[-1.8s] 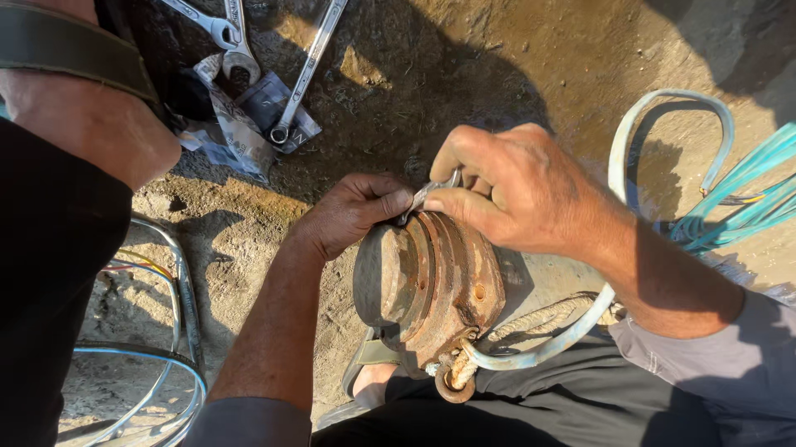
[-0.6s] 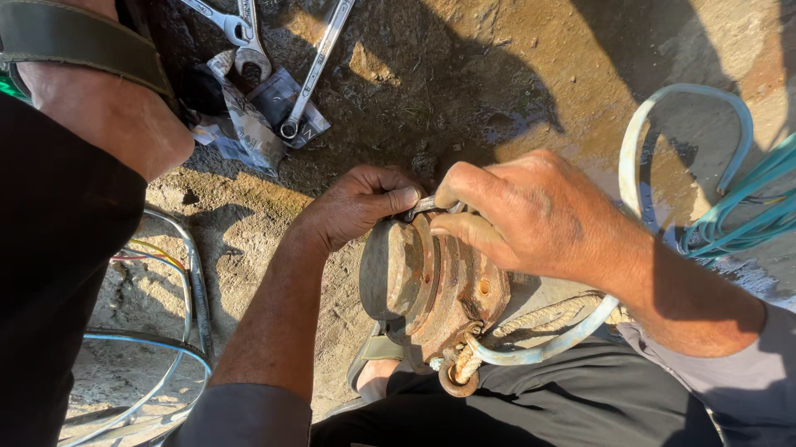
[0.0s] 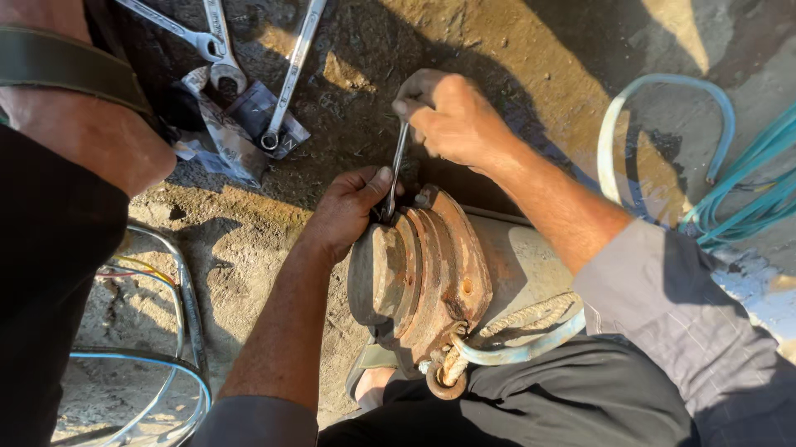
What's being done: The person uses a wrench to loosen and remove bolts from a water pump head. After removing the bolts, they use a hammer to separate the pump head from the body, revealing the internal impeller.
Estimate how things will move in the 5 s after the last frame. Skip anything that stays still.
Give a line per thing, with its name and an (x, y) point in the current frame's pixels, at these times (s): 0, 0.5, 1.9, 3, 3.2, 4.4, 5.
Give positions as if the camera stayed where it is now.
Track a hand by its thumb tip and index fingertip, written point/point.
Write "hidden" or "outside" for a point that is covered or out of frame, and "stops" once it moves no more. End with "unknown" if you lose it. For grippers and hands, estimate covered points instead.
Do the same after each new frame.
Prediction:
small silver combination wrench: (399, 155) (420, 179) (404, 156) (404, 137) (410, 142) (410, 172) (400, 175)
left hand: (390, 163)/(402, 192) (400, 188)/(405, 204) (394, 174)/(406, 198) (390, 165)/(400, 186) (396, 175)/(402, 197) (387, 202)/(396, 201) (387, 195)/(397, 202)
right hand: (400, 105)/(404, 107) (425, 181)/(442, 158) (408, 139)/(420, 119) (410, 94)/(416, 97) (408, 111)/(419, 96) (426, 165)/(433, 149) (410, 151)/(416, 142)

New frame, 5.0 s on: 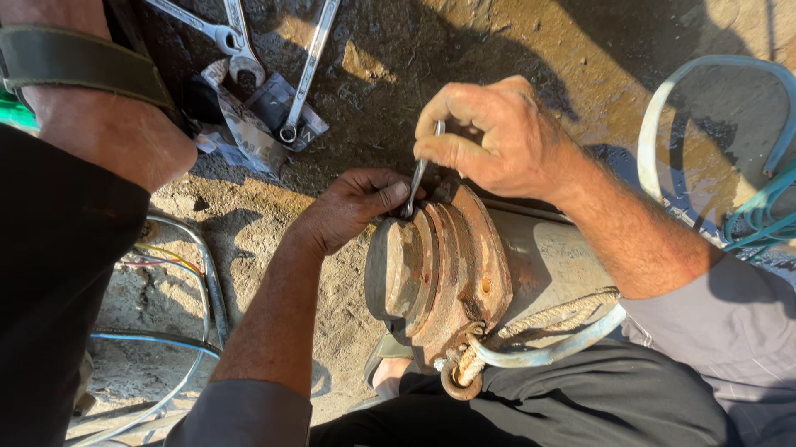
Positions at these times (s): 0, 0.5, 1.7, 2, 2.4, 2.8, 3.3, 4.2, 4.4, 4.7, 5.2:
small silver combination wrench: (422, 168) (416, 151) (437, 193) (436, 193) (418, 196) (421, 148) (419, 158) (419, 149) (407, 141) (425, 162) (436, 170)
left hand: (408, 188)/(420, 195) (407, 166)/(417, 193) (421, 184)/(430, 201) (420, 187)/(425, 202) (415, 189)/(418, 202) (410, 176)/(418, 193) (409, 172)/(419, 189) (405, 170)/(420, 191) (399, 155)/(413, 183) (413, 171)/(424, 194) (418, 183)/(428, 199)
right hand: (433, 143)/(440, 133) (421, 113)/(424, 109) (452, 215)/(453, 189) (448, 214)/(443, 199) (433, 199)/(440, 184) (416, 111)/(426, 100) (416, 125)/(436, 108) (416, 111)/(418, 105) (403, 98)/(411, 94) (430, 149)/(446, 125) (443, 154)/(452, 138)

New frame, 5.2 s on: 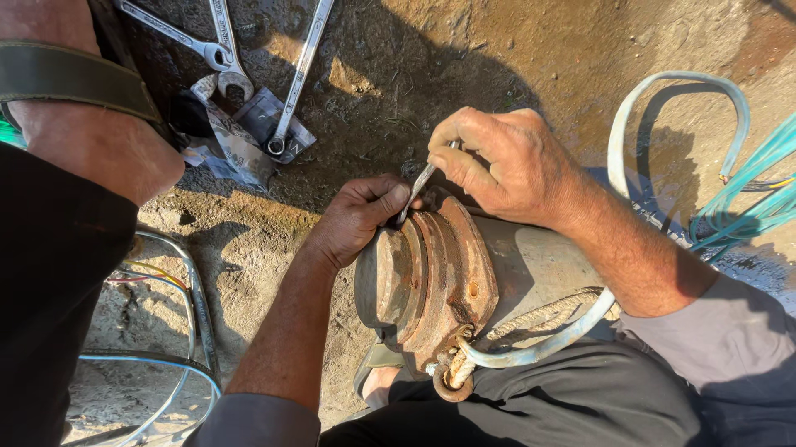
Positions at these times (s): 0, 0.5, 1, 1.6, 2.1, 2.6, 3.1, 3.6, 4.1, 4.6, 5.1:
small silver combination wrench: (424, 178) (414, 208) (412, 185) (411, 153) (406, 201) (404, 160) (412, 203) (418, 186) (409, 134) (415, 198) (405, 156)
left hand: (406, 191)/(416, 207) (401, 195)/(413, 208) (397, 192)/(406, 198) (396, 169)/(407, 195) (400, 195)/(408, 207) (393, 171)/(408, 195) (399, 196)/(412, 208) (401, 195)/(413, 206) (388, 165)/(404, 189) (397, 198)/(409, 207) (393, 176)/(407, 200)
right hand: (430, 162)/(439, 148) (428, 236)/(435, 209) (420, 171)/(428, 150) (411, 114)/(420, 109) (414, 216)/(418, 185) (399, 108)/(402, 113) (428, 202)/(430, 182) (428, 177)/(428, 167) (420, 89)/(418, 92) (424, 204)/(431, 178) (402, 114)/(402, 118)

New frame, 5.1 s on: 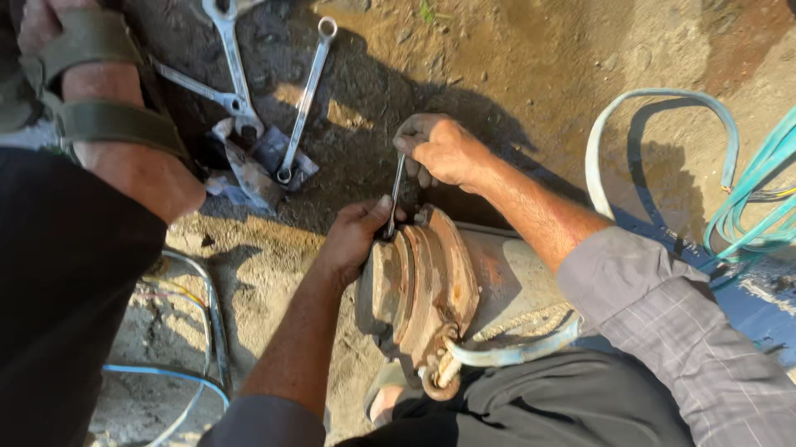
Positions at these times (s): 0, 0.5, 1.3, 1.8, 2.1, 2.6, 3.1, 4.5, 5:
small silver combination wrench: (399, 178) (404, 182) (405, 181) (400, 196) (396, 197) (408, 184) (404, 183) (400, 180) (405, 191)
left hand: (389, 196)/(404, 218) (390, 194)/(405, 207) (388, 211)/(399, 218) (387, 216)/(397, 215) (388, 218)/(399, 221) (387, 216)/(398, 220) (388, 216)/(399, 216) (386, 204)/(398, 214) (385, 211)/(393, 218)
right hand: (394, 141)/(395, 144) (409, 157)/(420, 146) (407, 156)/(411, 155) (408, 188)/(411, 171) (398, 177)/(404, 169) (413, 152)/(418, 151) (408, 161)/(414, 147) (400, 149)/(407, 141) (414, 158)/(414, 163)

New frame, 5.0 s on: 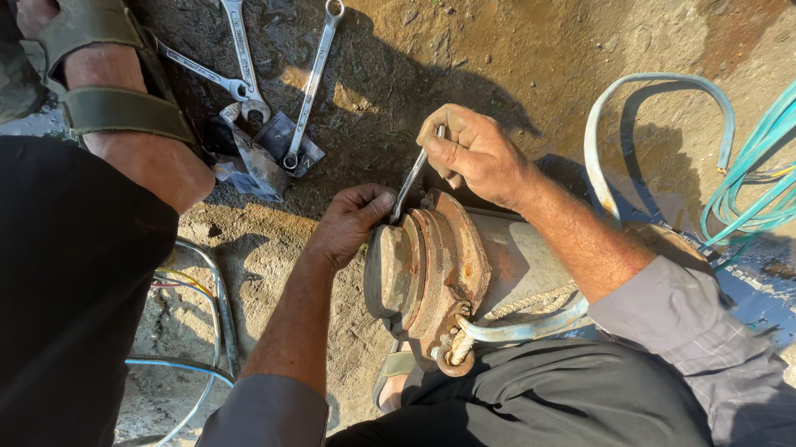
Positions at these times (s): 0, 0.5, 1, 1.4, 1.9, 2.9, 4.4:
small silver combination wrench: (415, 171) (410, 182) (404, 170) (409, 156) (413, 192) stops
right hand: (425, 138)/(424, 144) (416, 173)/(418, 168) (402, 128)/(399, 126) (405, 116)/(411, 118) (424, 198)/(425, 174) (424, 192)/(433, 172) (422, 201)/(440, 175)

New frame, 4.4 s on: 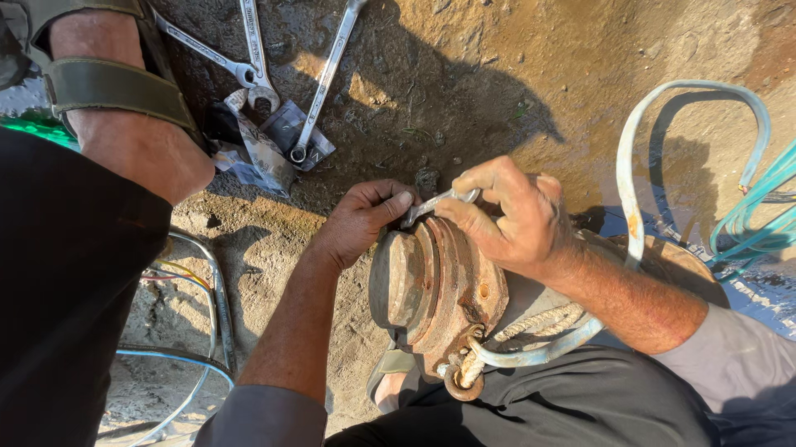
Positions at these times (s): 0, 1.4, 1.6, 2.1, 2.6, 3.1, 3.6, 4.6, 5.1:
small silver combination wrench: (437, 201) (432, 181) (421, 175) (432, 216) (424, 156) (432, 192) (433, 191) (415, 174) (427, 212)
right hand: (442, 217)/(465, 191) (433, 152)/(439, 148) (419, 132)/(422, 133) (437, 224)/(455, 199) (430, 125)/(434, 126) (440, 168)/(446, 158) (442, 177)/(448, 162) (411, 134)/(407, 134) (440, 214)/(446, 191)

